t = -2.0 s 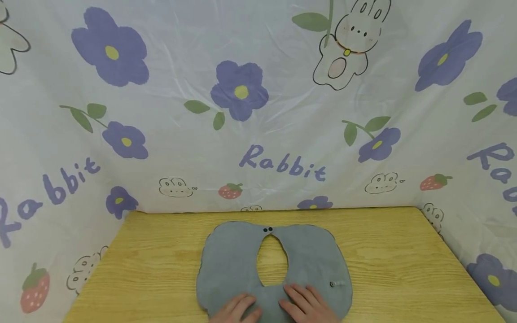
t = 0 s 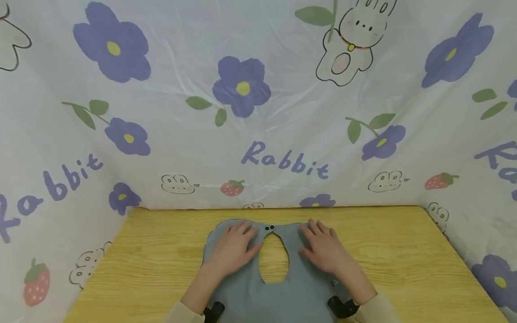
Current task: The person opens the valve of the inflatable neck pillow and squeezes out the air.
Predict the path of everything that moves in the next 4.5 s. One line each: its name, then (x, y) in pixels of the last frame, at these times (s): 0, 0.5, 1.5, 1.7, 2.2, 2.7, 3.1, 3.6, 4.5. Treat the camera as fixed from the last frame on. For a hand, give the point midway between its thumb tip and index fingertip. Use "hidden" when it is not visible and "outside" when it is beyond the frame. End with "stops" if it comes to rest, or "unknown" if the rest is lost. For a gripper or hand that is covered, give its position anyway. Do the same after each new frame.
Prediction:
left hand: (253, 236) (249, 240) (239, 258) (239, 259) (238, 261) (236, 275) (236, 284) (236, 290) (239, 301)
right hand: (293, 236) (292, 240) (300, 253) (300, 254) (299, 256) (300, 264) (301, 268) (299, 269) (289, 285)

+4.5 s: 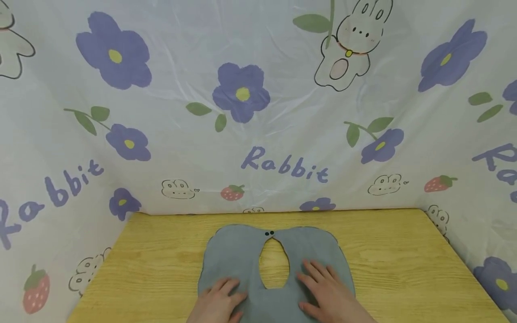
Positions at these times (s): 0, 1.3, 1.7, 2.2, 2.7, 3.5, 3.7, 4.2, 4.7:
left hand: (239, 303) (252, 308) (257, 315) (251, 317) (242, 252) (244, 244) (244, 244) (244, 246) (239, 269)
right hand: (289, 287) (272, 305) (271, 313) (273, 311) (292, 249) (291, 245) (291, 245) (292, 246) (294, 257)

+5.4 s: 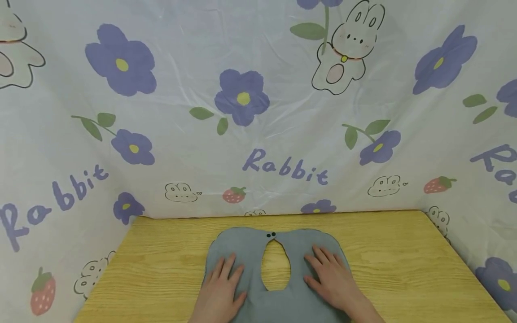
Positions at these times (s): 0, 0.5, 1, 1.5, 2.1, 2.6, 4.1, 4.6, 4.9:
left hand: (239, 279) (244, 291) (246, 300) (244, 304) outside outside (249, 248) stops
right hand: (296, 265) (296, 278) (299, 284) (296, 285) (274, 320) outside (290, 245) (290, 249) (291, 249)

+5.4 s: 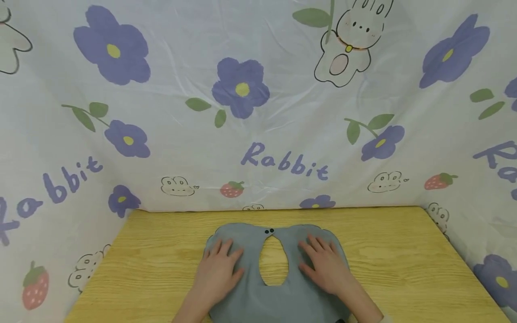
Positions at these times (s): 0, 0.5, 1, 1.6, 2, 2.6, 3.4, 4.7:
left hand: (238, 258) (235, 273) (232, 276) (235, 291) (235, 294) (237, 307) (240, 312) (257, 321)
right hand: (291, 251) (294, 263) (295, 264) (293, 281) (293, 282) (289, 293) (288, 300) (271, 319)

